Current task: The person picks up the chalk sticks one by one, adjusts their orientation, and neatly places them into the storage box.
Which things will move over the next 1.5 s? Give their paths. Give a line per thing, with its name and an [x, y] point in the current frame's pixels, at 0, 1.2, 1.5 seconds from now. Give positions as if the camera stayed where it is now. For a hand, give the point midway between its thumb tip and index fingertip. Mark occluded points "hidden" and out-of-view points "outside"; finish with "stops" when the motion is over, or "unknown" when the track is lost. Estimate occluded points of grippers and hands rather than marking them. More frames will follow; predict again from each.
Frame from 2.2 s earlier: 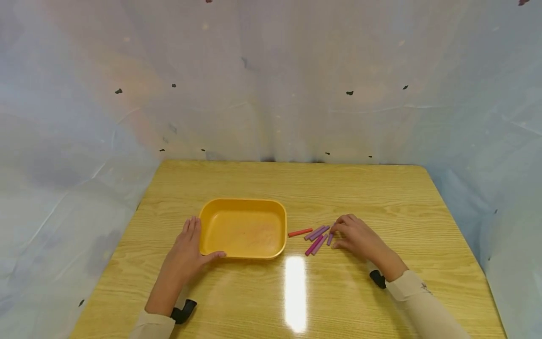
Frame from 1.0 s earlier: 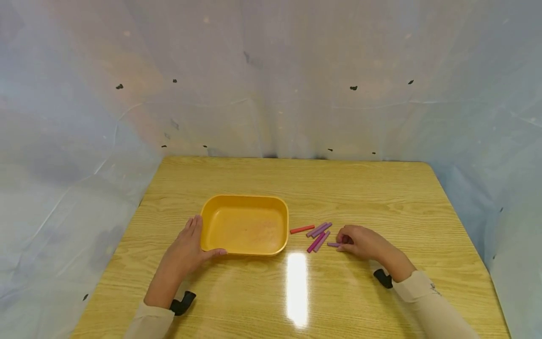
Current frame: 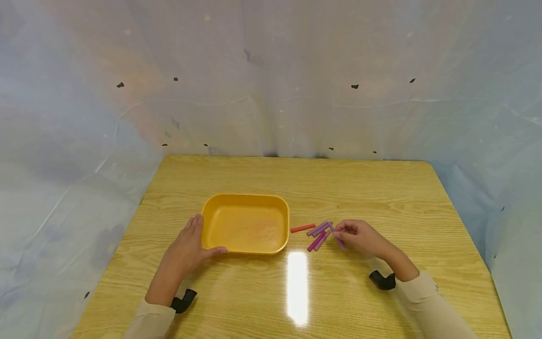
purple chalk stick: [338, 238] [309, 218] [292, 219]
right hand: [334, 236] [306, 218] [288, 218]

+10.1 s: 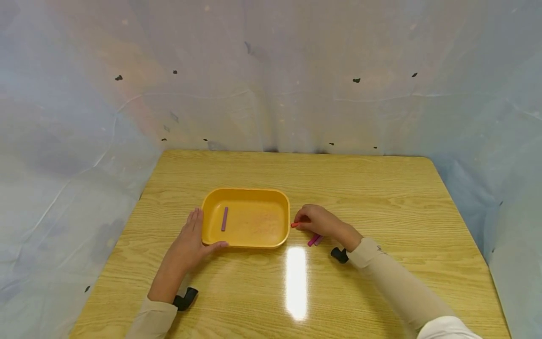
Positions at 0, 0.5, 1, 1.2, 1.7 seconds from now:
red chalk stick: [299, 224] [297, 226] [297, 224] [298, 217] [304, 207]
right hand: [292, 227] [291, 228] [291, 225] [292, 218] [299, 207]

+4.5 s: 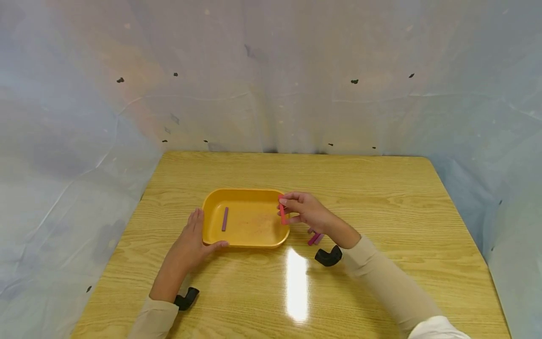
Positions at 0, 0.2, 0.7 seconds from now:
red chalk stick: [282, 210] [278, 211] [268, 213]
right hand: [276, 203] [272, 203] [262, 206]

